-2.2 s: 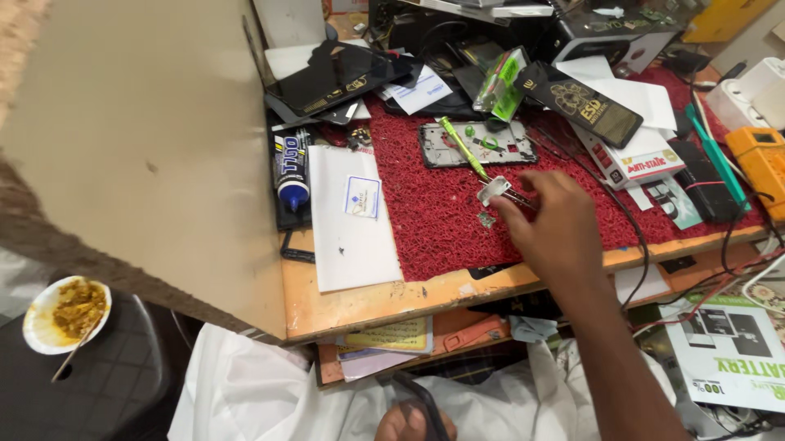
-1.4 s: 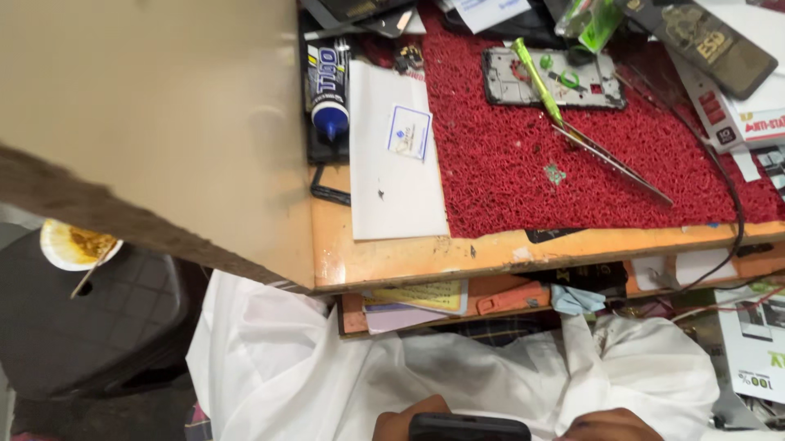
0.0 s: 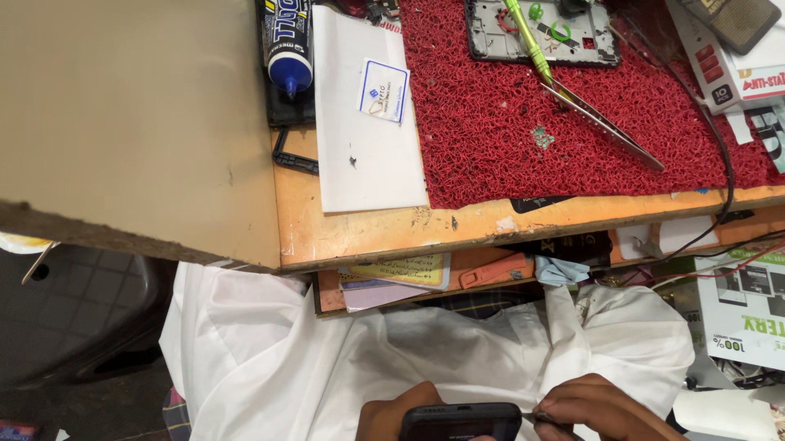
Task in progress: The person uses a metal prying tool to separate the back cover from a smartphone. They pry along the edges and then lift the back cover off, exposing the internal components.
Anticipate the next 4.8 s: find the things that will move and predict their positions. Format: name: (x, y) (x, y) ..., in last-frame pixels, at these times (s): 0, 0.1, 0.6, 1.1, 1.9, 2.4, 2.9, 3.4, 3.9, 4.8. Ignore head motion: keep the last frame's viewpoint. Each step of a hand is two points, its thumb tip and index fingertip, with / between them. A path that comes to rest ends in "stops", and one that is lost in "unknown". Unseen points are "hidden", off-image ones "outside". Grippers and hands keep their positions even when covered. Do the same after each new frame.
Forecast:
black smartphone: (461, 425) (462, 425) (465, 429) (466, 437) (516, 246) (561, 139) (566, 133) (578, 108) (576, 101) (609, 81)
black phone back cover: (461, 410) (462, 410) (465, 416) (466, 427) (531, 223) (552, 187) (579, 139) (617, 74) (606, 65) (630, 56)
flat metal prying tool: (532, 418) (532, 418) (525, 422) hidden hidden (767, 109) (769, 67) outside (652, 135) hidden
left hand: (471, 426)/(448, 431) (476, 429)/(449, 433) (467, 430)/(441, 435) outside/(453, 437) (441, 158)/(488, 167) (487, 104)/(530, 101) (539, 234)/(483, 135) (599, 164)/(532, 30) (604, 142)/(522, 25) (630, 114)/(600, 9)
right hand: (543, 424)/(555, 400) (542, 428)/(555, 404) outside/(538, 427) outside/(545, 428) (650, 293)/(662, 282) (784, 109)/outside (771, 66)/(783, 61) outside (668, 133)/(701, 80) (661, 131)/(673, 83)

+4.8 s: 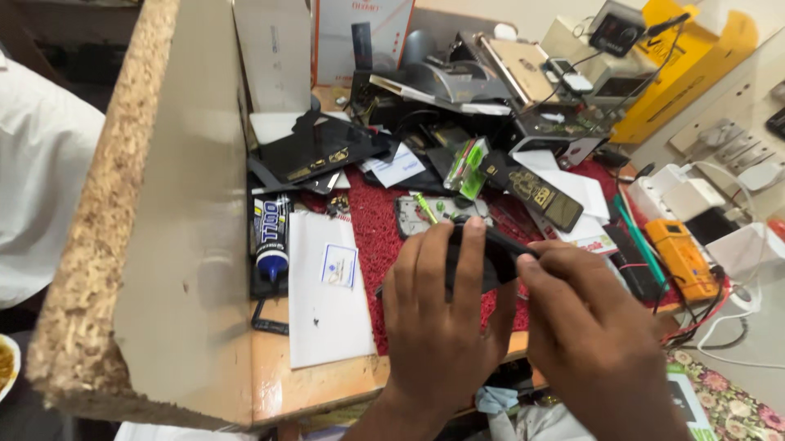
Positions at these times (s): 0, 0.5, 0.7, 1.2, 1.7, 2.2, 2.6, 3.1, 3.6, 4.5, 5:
black smartphone: (488, 257) (471, 257) (474, 263) (476, 280) (471, 324) (469, 348) (470, 355) (471, 355) (466, 348) (473, 338) (476, 345)
black phone back cover: (497, 243) (479, 239) (481, 249) (477, 272) (471, 320) (469, 344) (470, 350) (471, 350) (466, 344) (474, 333) (477, 340)
flat metal prying tool: hidden hidden (509, 282) (524, 296) (528, 345) (528, 368) (521, 374) (520, 373) (515, 367) (529, 353) (524, 353)
left hand: (508, 276)/(470, 222) (499, 276)/(451, 224) (510, 291)/(451, 230) (496, 269)/(496, 265) (498, 312)/(489, 318) (494, 328)/(493, 326) (495, 333)/(492, 336) (493, 333)/(493, 338) (493, 339)/(493, 346) (490, 321)/(488, 321) (484, 327)/(487, 327)
right hand: (529, 287)/(524, 260) (510, 283)/(507, 257) (521, 280)/(534, 258) (535, 307)/(539, 296) (521, 375)/(518, 352) (530, 417)/(532, 383) (524, 412)/(519, 391) (515, 396)/(530, 379) (512, 400)/(523, 375) (518, 371)/(530, 364) (515, 389)/(514, 366)

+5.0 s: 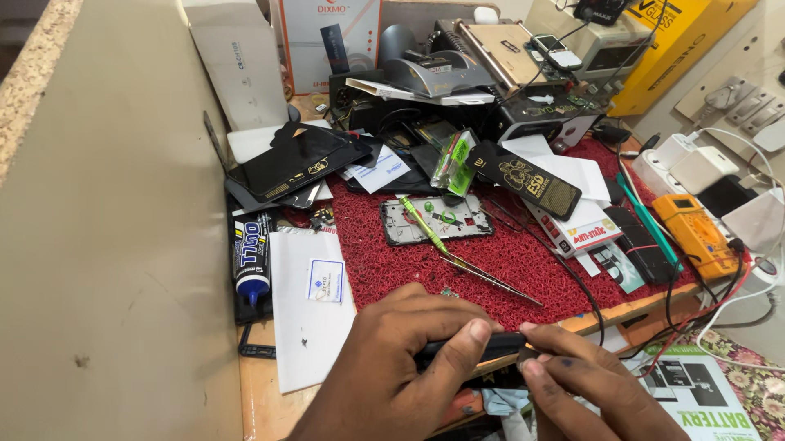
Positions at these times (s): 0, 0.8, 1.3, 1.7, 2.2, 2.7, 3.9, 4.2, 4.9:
black smartphone: (476, 349) (458, 321) (458, 319) (449, 290) (441, 304) (428, 302) (412, 300) (403, 296) (399, 279)
black phone back cover: (476, 343) (461, 316) (463, 315) (451, 286) (445, 300) (433, 295) (421, 291) (418, 269) (414, 237)
flat metal prying tool: (529, 352) (505, 328) (502, 326) (497, 319) (490, 311) (482, 309) hidden hidden (487, 260)
left hand: (479, 332)/(484, 330) (460, 303)/(461, 309) (460, 305)/(460, 303) (450, 274)/(455, 292) (440, 283)/(452, 288) (426, 278)/(446, 280) (428, 282)/(445, 261) (422, 256)/(435, 242) (415, 216)/(418, 203)
right hand: (523, 390)/(518, 368) (504, 339)/(509, 332) (512, 340)/(510, 333) (500, 310)/(507, 296) (500, 319)/(511, 314) (477, 318)/(495, 308) (460, 313)/(469, 295) (457, 296)/(462, 275) (482, 264)/(491, 248)

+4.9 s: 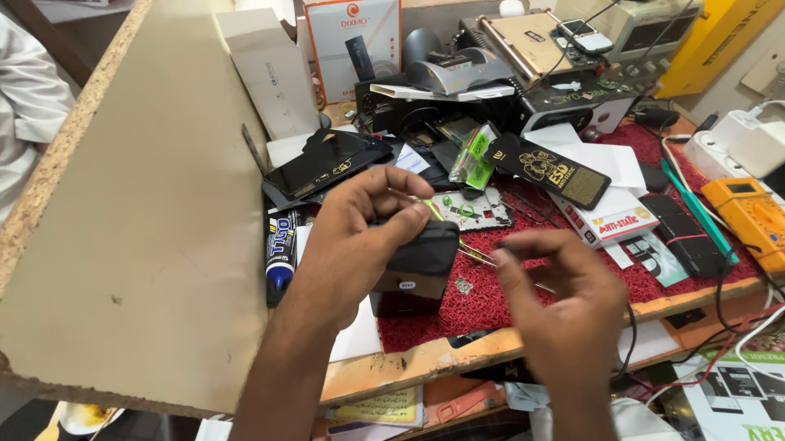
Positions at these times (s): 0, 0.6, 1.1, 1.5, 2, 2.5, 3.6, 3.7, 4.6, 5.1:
black smartphone: (415, 269) (409, 254) (458, 247) (475, 274) (459, 282) (457, 282) (435, 273) (433, 274) (462, 278) (472, 286)
black phone back cover: (429, 229) (421, 203) (461, 243) (443, 259) (411, 283) (403, 262) (471, 325) (478, 331) (453, 298) (456, 314)
left hand: (429, 208)/(432, 196) (407, 191)/(411, 178) (465, 224)/(465, 198) (442, 243)/(436, 201) (411, 268)/(414, 241) (383, 246)/(411, 226) (355, 228)/(400, 207) (353, 229)/(398, 205) (356, 224)/(403, 216) (354, 240)/(399, 236)
right hand: (502, 256)/(511, 240) (374, 310)/(444, 231) (414, 303)/(473, 223) (472, 323)/(472, 221) (467, 332)/(439, 237) (458, 322)/(439, 232) (427, 306)/(424, 232) (420, 306)/(415, 227) (439, 270)/(423, 236) (453, 271)/(430, 241)

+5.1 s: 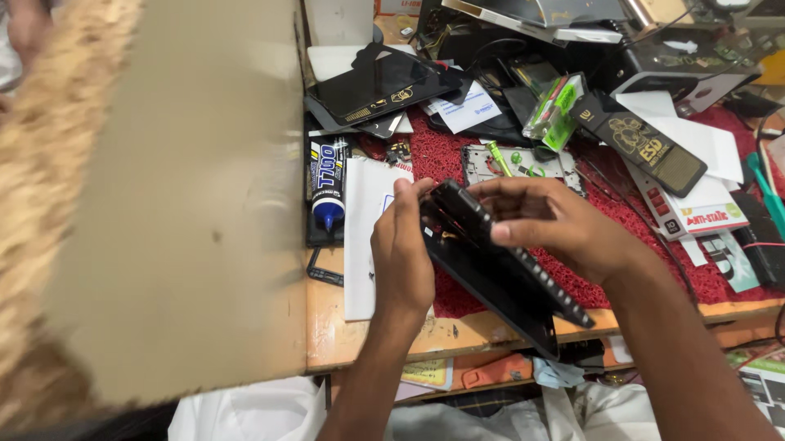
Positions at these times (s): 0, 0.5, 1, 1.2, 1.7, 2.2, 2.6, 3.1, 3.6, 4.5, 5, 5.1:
black smartphone: (513, 255) (476, 272) (477, 279) (479, 279) (524, 230) (507, 262) (492, 294) (470, 299) (454, 300) (471, 290) (474, 290) (476, 285)
black phone back cover: (491, 282) (469, 301) (462, 306) (474, 296) (501, 275) (525, 255) (512, 286) (489, 300) (471, 305) (490, 290) (503, 287) (513, 282)
left hand: (396, 184)/(437, 187) (382, 200)/(438, 192) (398, 197)/(449, 186) (419, 190)/(459, 188) (418, 132)/(475, 121) (528, 243)/(511, 207) (491, 271)/(479, 216) (456, 288)/(476, 244) (431, 289)/(467, 237) (479, 280)/(447, 229) (503, 278)/(457, 220) (515, 276)/(467, 213)
right hand: (500, 237)/(469, 198) (470, 292)/(466, 209) (459, 310)/(469, 211) (456, 313)/(475, 214) (555, 275)/(533, 266) (509, 326)/(521, 281) (543, 336)/(520, 292) (530, 365)/(518, 322) (503, 395)/(490, 336) (539, 336)/(517, 308) (524, 331)/(532, 282) (524, 323)/(531, 270)

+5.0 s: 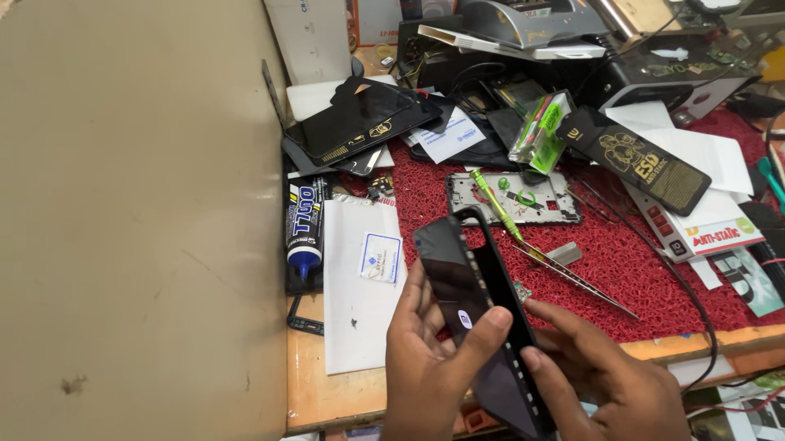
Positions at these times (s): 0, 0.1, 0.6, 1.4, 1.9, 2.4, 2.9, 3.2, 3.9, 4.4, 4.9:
black smartphone: (472, 325) (474, 320) (465, 302) (435, 316) (455, 326) (462, 320) (467, 324) (482, 336) (477, 340) (479, 348) (475, 353)
black phone back cover: (509, 312) (518, 307) (500, 303) (456, 317) (489, 323) (490, 307) (511, 301) (537, 302) (550, 322) (551, 324) (530, 344)
left hand: (500, 313)/(452, 249) (512, 310)/(461, 241) (492, 292)/(472, 235) (442, 294)/(456, 250) (476, 323)/(459, 263) (484, 317)/(452, 242) (501, 330)/(438, 238) (527, 356)/(460, 242) (519, 348)/(465, 248) (526, 365)/(464, 252) (510, 354)/(459, 262)
right hand: (534, 359)/(539, 306) (532, 352)/(536, 294) (519, 342)/(533, 286) (567, 293)/(578, 275) (525, 356)/(517, 297) (506, 351)/(483, 298) (541, 359)/(516, 302) (567, 365)/(540, 313) (586, 359)/(561, 324) (581, 371)/(563, 334) (556, 361)/(531, 311)

